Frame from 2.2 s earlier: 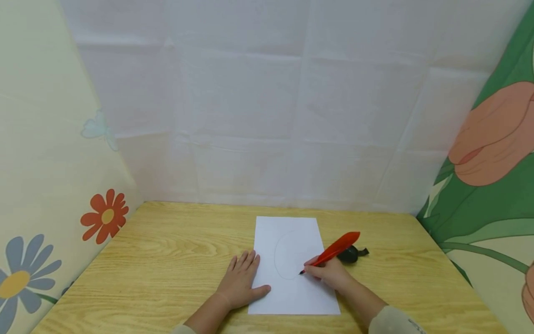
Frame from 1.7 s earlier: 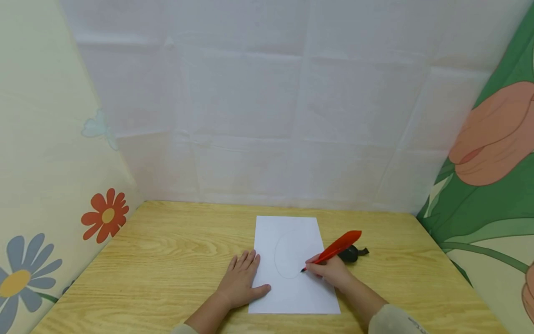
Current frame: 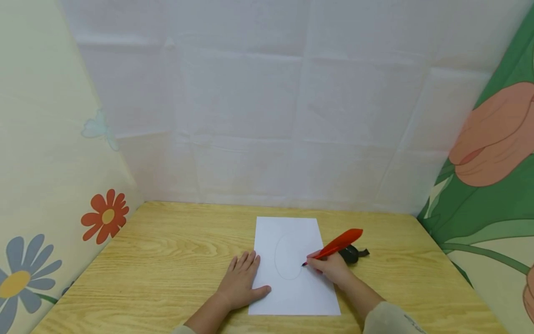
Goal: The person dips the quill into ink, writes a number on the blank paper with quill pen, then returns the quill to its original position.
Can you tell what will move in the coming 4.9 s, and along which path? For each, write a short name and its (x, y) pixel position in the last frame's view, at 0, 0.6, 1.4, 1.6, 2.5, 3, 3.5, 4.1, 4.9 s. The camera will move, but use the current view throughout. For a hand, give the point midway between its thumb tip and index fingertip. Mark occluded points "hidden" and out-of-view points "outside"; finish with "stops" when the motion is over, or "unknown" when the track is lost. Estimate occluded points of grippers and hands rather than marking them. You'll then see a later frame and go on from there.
red feather quill pen: (333, 247) (333, 244) (332, 242) (332, 241) (330, 240) (329, 238) (327, 237) (325, 235) (321, 234)
right hand: (299, 260) (299, 258) (299, 254) (298, 254) (297, 251) (296, 249) (295, 248) (293, 246) (289, 245)

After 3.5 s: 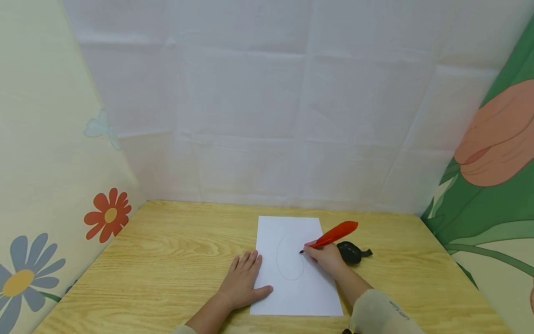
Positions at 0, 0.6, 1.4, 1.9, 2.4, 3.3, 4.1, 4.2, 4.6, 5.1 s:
red feather quill pen: (330, 237) (328, 235) (323, 234) (322, 233) (320, 232) (316, 232) (313, 232) stops
right hand: (297, 248) (295, 246) (291, 245) (290, 244) (288, 243) (285, 243) (282, 243) stops

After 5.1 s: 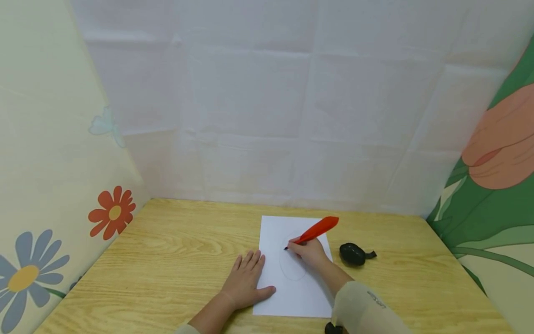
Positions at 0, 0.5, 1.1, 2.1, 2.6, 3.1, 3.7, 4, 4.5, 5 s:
red feather quill pen: (312, 233) (310, 233) (309, 233) (329, 231) (341, 233) (357, 236) (375, 239) (384, 242) (393, 244) (403, 246)
right hand: (281, 244) (279, 244) (277, 246) (292, 238) (302, 238) (316, 239) (332, 240) (339, 241) (348, 242) (358, 243)

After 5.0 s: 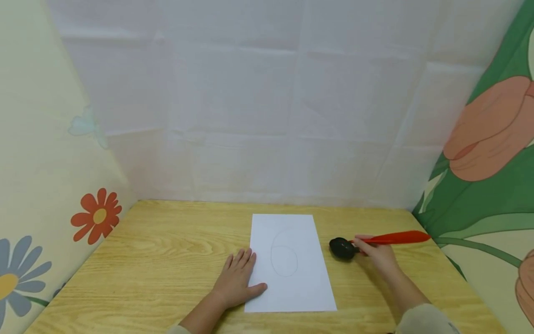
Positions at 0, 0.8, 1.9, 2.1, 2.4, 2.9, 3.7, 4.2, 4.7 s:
red feather quill pen: (390, 238) (392, 254) (375, 270) (366, 271) (366, 274) (370, 279) (375, 281) (373, 280) hidden
right hand: (346, 238) (350, 240) (357, 243) (356, 242) (353, 244) (350, 246) (351, 251) (352, 251) unknown

